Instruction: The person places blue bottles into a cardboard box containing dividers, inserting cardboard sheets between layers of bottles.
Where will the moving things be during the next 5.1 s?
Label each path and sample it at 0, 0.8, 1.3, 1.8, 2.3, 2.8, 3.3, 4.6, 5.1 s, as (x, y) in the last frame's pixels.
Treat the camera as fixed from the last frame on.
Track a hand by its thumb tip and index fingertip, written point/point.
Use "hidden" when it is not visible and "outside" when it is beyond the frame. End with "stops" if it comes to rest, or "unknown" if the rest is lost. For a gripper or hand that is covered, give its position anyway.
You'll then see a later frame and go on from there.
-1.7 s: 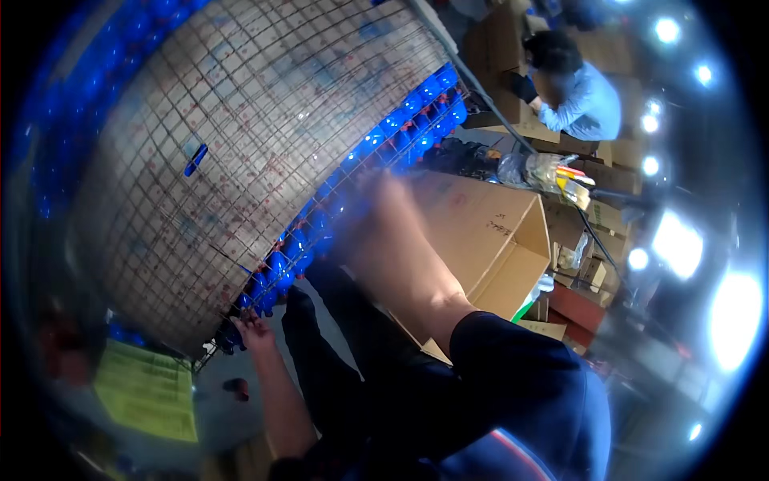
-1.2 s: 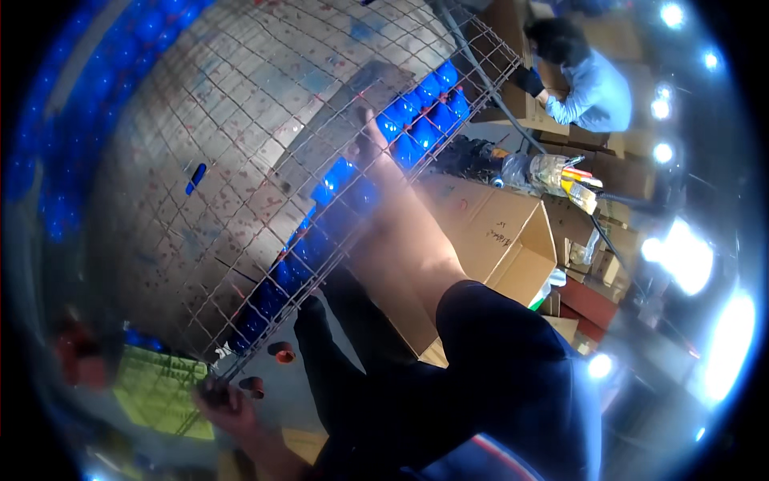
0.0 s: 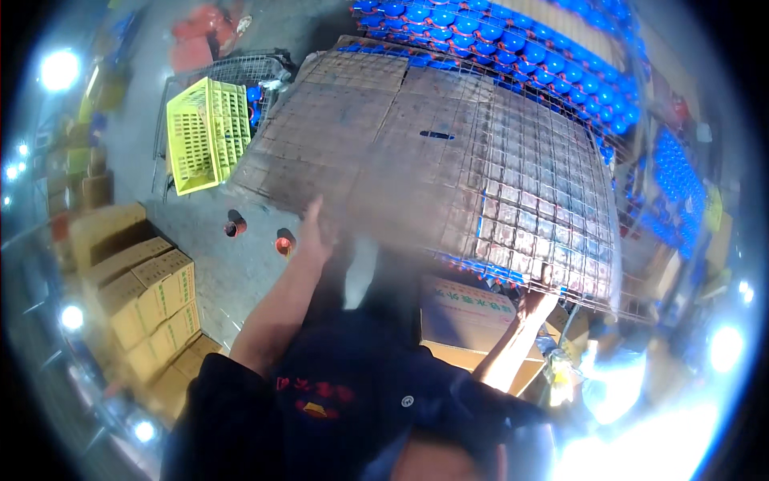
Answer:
wire mesh panel: (439, 180) (447, 89) (337, 121) (226, 150) (205, 103) (224, 37) outside outside outside
large stained cardboard sheet: (415, 168) (416, 106) (265, 150) (188, 176) (178, 120) (205, 33) outside outside outside
left hand: (319, 199)/(328, 202) (301, 142)/(282, 118) (116, 191)/(122, 185) (90, 245)/(94, 240) (85, 231)/(90, 222) (85, 107)/(92, 105) outside outside outside
right hand: (549, 272)/(549, 264) (628, 266)/(613, 251) (424, 316)/(425, 292) (132, 171)/(140, 175) (112, 84)/(116, 83) outside unknown

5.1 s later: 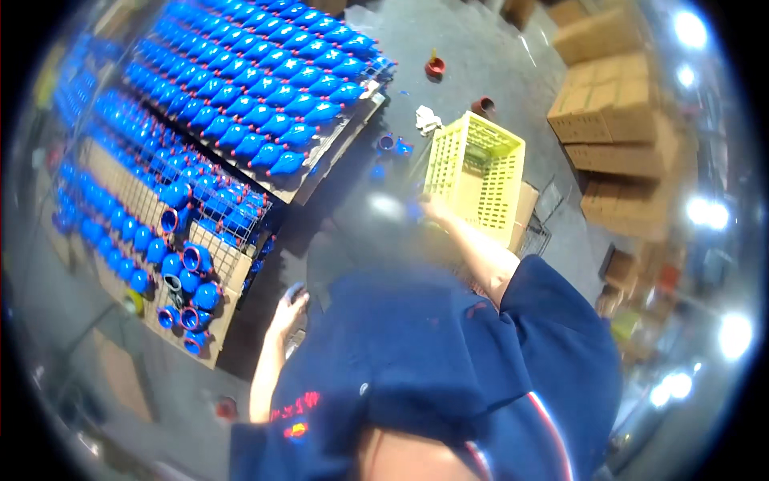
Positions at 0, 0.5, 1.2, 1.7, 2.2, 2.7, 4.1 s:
blue bottle with red rims: hidden hidden (363, 66) (388, 14) outside outside hidden
blue bottle with red rims: hidden hidden hidden hidden (333, 60) (354, 39) outside
left hand: (307, 296)/(303, 285) (311, 222)/(307, 211) (353, 64)/(360, 69) (397, 20)/(409, 24) (345, 52)/(327, 73) (356, 29)/(350, 49) outside
right hand: (419, 206)/(413, 200) (451, 206)/(450, 204) (499, 78)/(495, 80) outside outside outside outside

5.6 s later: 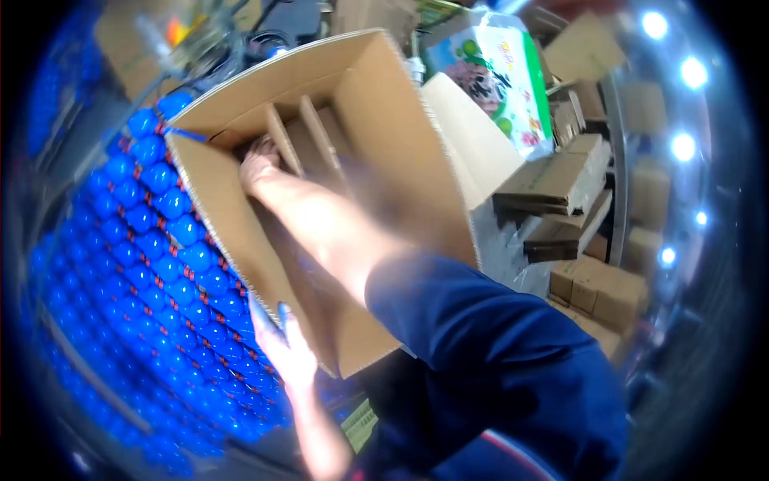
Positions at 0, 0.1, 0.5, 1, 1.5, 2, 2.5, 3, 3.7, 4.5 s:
flat cardboard sheet: (471, 138) (471, 138) (481, 132) (414, 118) (429, 87) stops
green and white plastic bag: (493, 84) (493, 84) (493, 84) (493, 84) (480, 86) (533, 77) (485, 88) (547, 71) (525, 115) (525, 115)
stack of small cardboard cards: hidden hidden hidden hidden hidden hidden hidden hidden (560, 209) (224, 378)
left hand: (282, 307)/(252, 289) (307, 289)/(280, 270) (248, 325)/(221, 300) (555, 185)/(549, 170) (560, 115)/(553, 107) (574, 92)/(552, 92) (564, 110)/(554, 120) (588, 111)/(560, 90) (558, 296)/(562, 279) (244, 381)/(219, 393)
right hand: (249, 165)/(255, 154) (286, 170)/(292, 167) (524, 133)/(518, 128) (446, 150)/(444, 151) (550, 141)/(548, 147) (594, 133)/(582, 133) (496, 73)/(493, 51) (495, 93)/(494, 63) (495, 288)/(508, 207) (227, 393)/(222, 368)

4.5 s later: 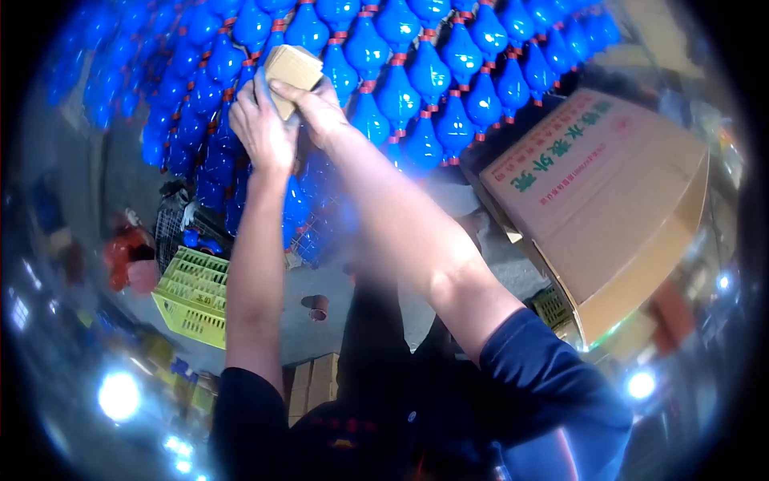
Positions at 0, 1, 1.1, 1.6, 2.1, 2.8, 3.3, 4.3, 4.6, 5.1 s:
stack of small cardboard cards: (292, 75) (593, 286) (601, 280) (565, 246) (515, 223) (377, 246) (352, 315) (405, 362) (462, 312) (551, 198)
small cardboard card: hidden (667, 277) (642, 204) (605, 157) hidden hidden hidden hidden hidden hidden
blue bottle with red rims: hidden hidden hidden hidden hidden (357, 195) (407, 266) (613, 324) (625, 204) (646, 224)
blue bottle with red rims: hidden hidden hidden hidden hidden (399, 180) (399, 180) (481, 309) (569, 225) (616, 120)
left hand: (294, 110)/(259, 72) (610, 304)/(603, 242) (624, 290)/(605, 231) (569, 286)/(553, 213) (519, 231)/(523, 193) (365, 217)/(353, 214) (363, 283)/(376, 287) (417, 325)/(419, 323) (487, 267)/(493, 254) (543, 144)/(565, 174)
right hand: (272, 85)/(297, 68) (667, 289)/(667, 271) (641, 217)/(648, 202) (597, 159)/(603, 155) (636, 225)/(647, 226) (674, 218)/(681, 210) (452, 226)/(410, 250) (650, 315)/(632, 302) (655, 197)/(649, 193) (565, 128)/(565, 126)

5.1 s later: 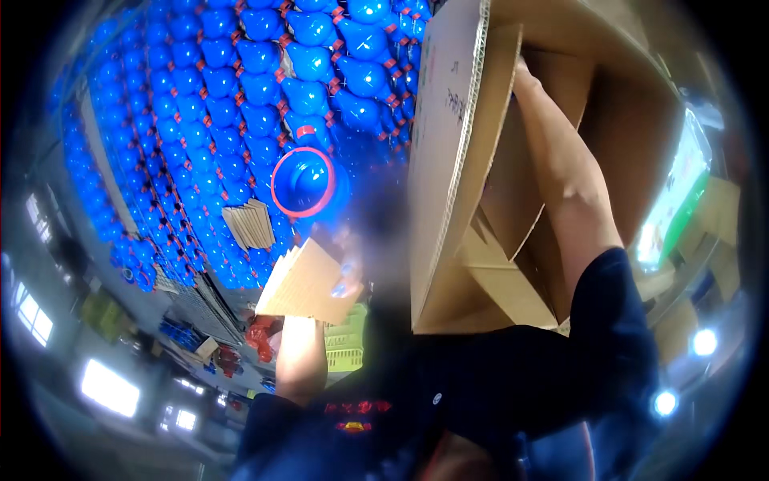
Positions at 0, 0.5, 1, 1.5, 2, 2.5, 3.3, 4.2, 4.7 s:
stack of small cardboard cards: (306, 285) (398, 356) (494, 336) (324, 281) (383, 220) (365, 380) (352, 231) (321, 355) (360, 202)
blue bottle with red rims: (308, 180) (422, 224) (600, 106) hidden hidden hidden (546, 94) stops
blue bottle with red rims: hidden hidden hidden hidden (347, 191) (377, 297) (541, 250) hidden hidden
blue bottle with red rims: hidden hidden hidden hidden hidden hidden (340, 195) (301, 295) (548, 194)
left hand: (310, 231)/(337, 238) (401, 296)/(395, 290) (520, 259)/(530, 225) (309, 251)/(311, 249) (372, 202)/(331, 206) (349, 287)/(348, 260) (346, 202)/(336, 201) (301, 296)/(341, 254) (348, 162)/(329, 162)
right hand: (476, 57)/(481, 50) (568, 160)/(513, 164) (588, 98)/(616, 87) (516, 71)/(528, 67) (538, 54)/(544, 56) (516, 267)/(501, 235) (587, 224)/(546, 198) (428, 156)/(447, 128) (573, 145)/(550, 136)

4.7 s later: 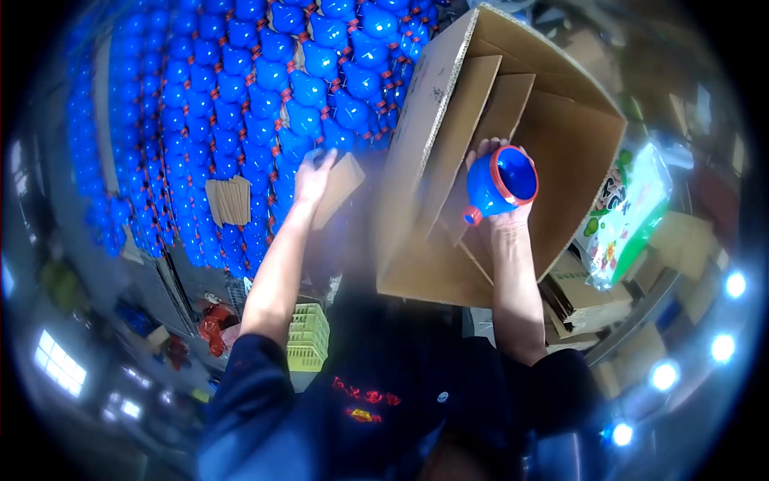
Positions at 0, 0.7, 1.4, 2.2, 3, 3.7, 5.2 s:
stack of small cardboard cards: (339, 189) (292, 236) (412, 327) (330, 232) (336, 177) (368, 168) (322, 155)
small cardboard card: hidden hidden hidden hidden (392, 179) (438, 184) hidden
blue bottle with red rims: (500, 183) (470, 188) (455, 188) (441, 188) hidden hidden hidden
blue bottle with red rims: (310, 154) (309, 182) (491, 257) (478, 202) hidden hidden hidden
left hand: (335, 151)/(318, 151) (286, 188)/(322, 182) (423, 266)/(465, 303) (306, 225)/(350, 194) (369, 199)/(347, 157) (391, 185)/(371, 149) (333, 119)/(329, 127)
right hand: (526, 152)/(506, 142) (472, 156)/(491, 158) (546, 233)/(516, 216) (488, 171)/(497, 167) (433, 168)/(434, 162) (480, 184)/(473, 175) (511, 162)/(453, 170)

